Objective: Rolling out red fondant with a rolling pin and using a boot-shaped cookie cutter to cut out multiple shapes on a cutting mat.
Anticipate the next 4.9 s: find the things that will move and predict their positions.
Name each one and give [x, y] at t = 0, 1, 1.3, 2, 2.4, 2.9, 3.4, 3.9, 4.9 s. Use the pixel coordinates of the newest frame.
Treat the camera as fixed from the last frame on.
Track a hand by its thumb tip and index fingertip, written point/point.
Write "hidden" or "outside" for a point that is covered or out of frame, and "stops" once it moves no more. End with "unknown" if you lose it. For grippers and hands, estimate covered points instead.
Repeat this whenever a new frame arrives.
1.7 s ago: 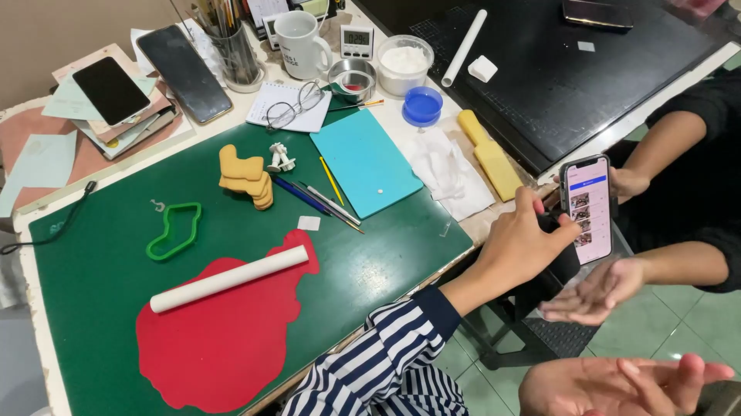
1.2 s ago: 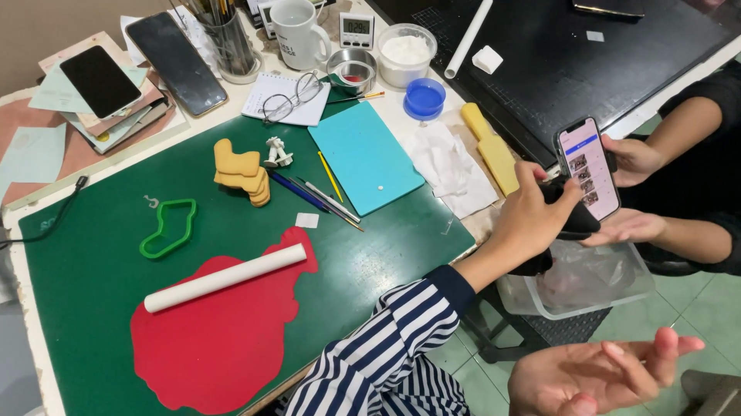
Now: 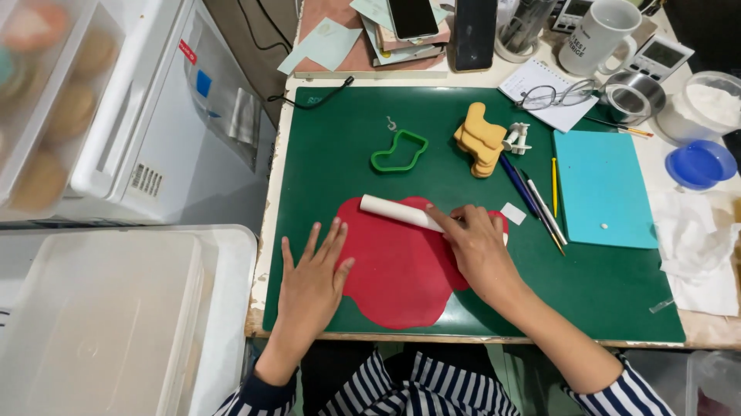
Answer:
white rolling pin: [431, 221] [391, 209] [384, 189] [385, 172] [396, 190] [382, 245] [371, 282] [364, 309] [511, 221]
left hand: [354, 262]/[345, 225] [370, 169]/[368, 125] [374, 134]/[372, 93] [353, 97]/[362, 78] [351, 134]/[355, 113] [346, 217]/[336, 180] [334, 286]/[327, 245] [327, 342]/[316, 299] [365, 217]/[356, 183]
right hand: [454, 230]/[430, 206] [400, 166]/[395, 134] [400, 138]/[406, 118] [415, 182]/[414, 180] [422, 205]/[407, 190] [428, 274]/[395, 238] [432, 316]/[401, 276] [438, 335]/[408, 302] [526, 285]/[540, 257]

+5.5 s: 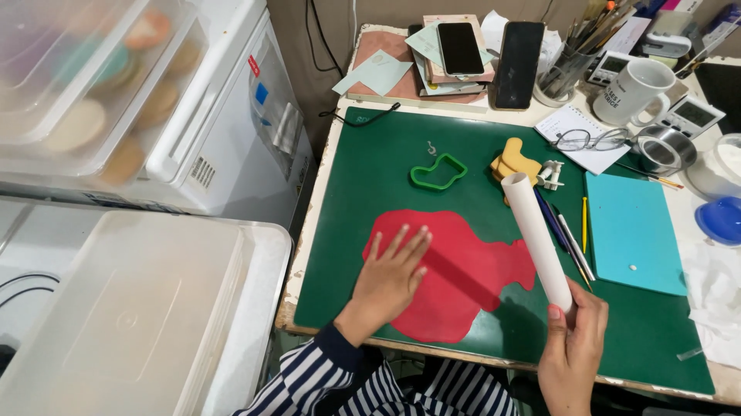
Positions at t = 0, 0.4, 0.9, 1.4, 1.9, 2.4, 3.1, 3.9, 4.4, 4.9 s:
white rolling pin: [540, 246] [481, 254] [399, 285] [389, 236] [411, 217] [409, 219] [414, 237] [410, 298] [425, 322] [457, 279]
left hand: [425, 267]/[431, 234] [380, 288]/[378, 250] [364, 260]/[344, 225] [351, 190]/[345, 143] [367, 197]/[341, 153] [386, 203]/[372, 171] [385, 204]/[384, 173] [368, 294]/[370, 258] [382, 306]/[385, 263] [426, 268]/[427, 230]
right hand: [556, 307]/[568, 283] [516, 305]/[514, 274] [458, 288]/[418, 266] [422, 235]/[403, 216] [430, 226]/[409, 210] [427, 222]/[404, 211] [428, 252]/[413, 232] [442, 319]/[415, 289] [464, 354]/[426, 312] [495, 306]/[469, 266]

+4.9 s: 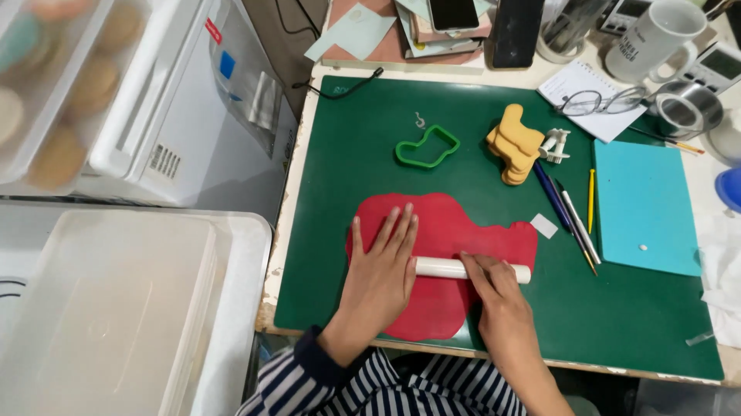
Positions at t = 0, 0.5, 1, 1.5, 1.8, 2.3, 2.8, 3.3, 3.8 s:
white rolling pin: [452, 268] [454, 326] [586, 282] [627, 267] [637, 268] [559, 218] [481, 254] [493, 233] [497, 203]
left hand: [416, 258]/[417, 216] [410, 347]/[415, 303] [450, 367]/[446, 303] [512, 276]/[534, 245] [520, 272]/[544, 237] [472, 318]/[494, 272] [451, 259]/[458, 203] [471, 220]/[478, 172] [467, 175]/[485, 122]
right hand: [493, 294]/[464, 254] [486, 337]/[464, 312] [590, 324]/[608, 296] [613, 298]/[618, 275] [626, 298]/[628, 277] [552, 240]/[541, 241] [523, 273]/[512, 246] [507, 213]/[497, 178] [507, 168]/[506, 129]

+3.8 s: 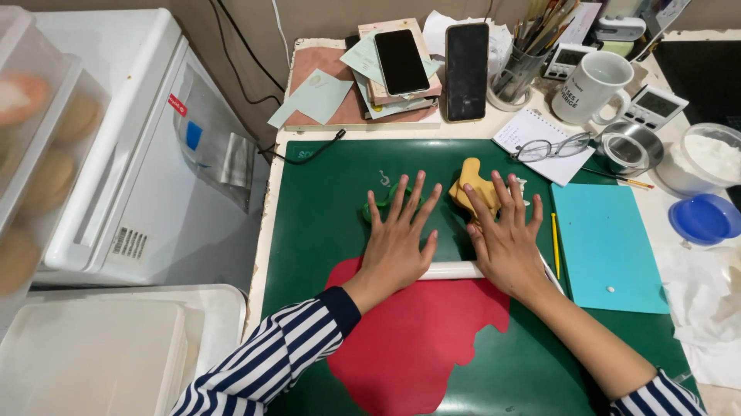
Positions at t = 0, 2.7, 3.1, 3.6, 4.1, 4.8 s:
white rolling pin: [461, 269] [613, 255] stops
green boot-shaped cookie cutter: [386, 205] [386, 211] [377, 246] [350, 302] stops
left hand: [433, 235]/[442, 186] outside [374, 350]/[374, 307] [334, 349]/[309, 300] [335, 343]/[326, 306] [341, 333]/[336, 299]
right hand: [470, 226]/[464, 189] [387, 231]/[374, 204] [379, 268]/[364, 216] [362, 328]/[340, 264] [358, 327]/[337, 272] [358, 326]/[342, 266]

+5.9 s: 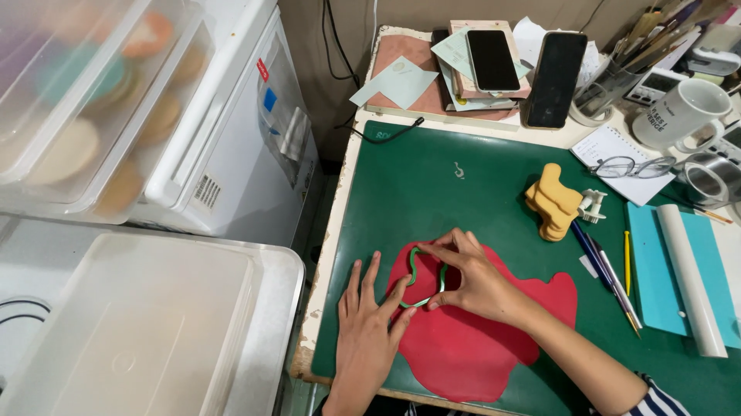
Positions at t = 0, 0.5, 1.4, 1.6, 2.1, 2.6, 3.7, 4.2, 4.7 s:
green boot-shaped cookie cutter: [425, 277] [424, 277] [424, 278] [423, 279] [423, 278] [432, 278] [468, 285] stops
left hand: [414, 308]/[411, 275] [410, 307]/[406, 285] [403, 307]/[405, 283] [404, 307]/[404, 283] [403, 304]/[406, 283] [418, 309]/[401, 265] [459, 317]/[456, 286] [448, 310]/[453, 291] [449, 309]/[455, 293]
right hand: [424, 308]/[416, 246] [425, 307]/[415, 249] [425, 309]/[416, 249] [425, 309]/[414, 248] [425, 308]/[416, 248] [432, 307]/[424, 245] [468, 313]/[458, 257] stops

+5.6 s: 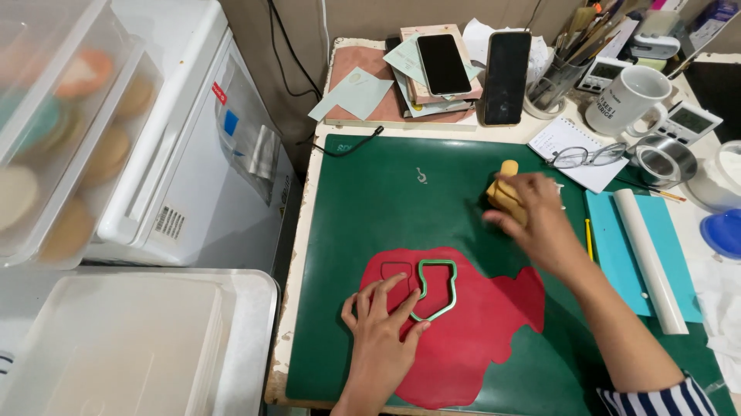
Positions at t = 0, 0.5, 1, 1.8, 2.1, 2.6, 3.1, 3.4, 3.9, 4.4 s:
green boot-shaped cookie cutter: [435, 290] [435, 289] [433, 290] [431, 292] [430, 294] [432, 290] [433, 290] [433, 291] [412, 347] [419, 355]
small stack of boot-shaped cookies: [509, 186] [515, 178] [518, 189] [450, 193] [427, 202] [433, 207] stops
left hand: [427, 323]/[420, 295] [424, 322]/[418, 295] [424, 324]/[416, 297] [422, 326]/[416, 302] [422, 326]/[414, 303] [423, 326]/[413, 303] [419, 320]/[414, 305] [421, 322]/[417, 307] [379, 364]/[374, 331] [392, 381]/[382, 343]
right hand: [488, 218]/[497, 177] [517, 200]/[516, 168] [520, 215]/[512, 165] [466, 217]/[440, 165] [455, 207]/[413, 179] [450, 314]/[427, 258] [449, 314]/[416, 258] [449, 313]/[416, 261] [429, 377]/[397, 311] [420, 389]/[423, 318]

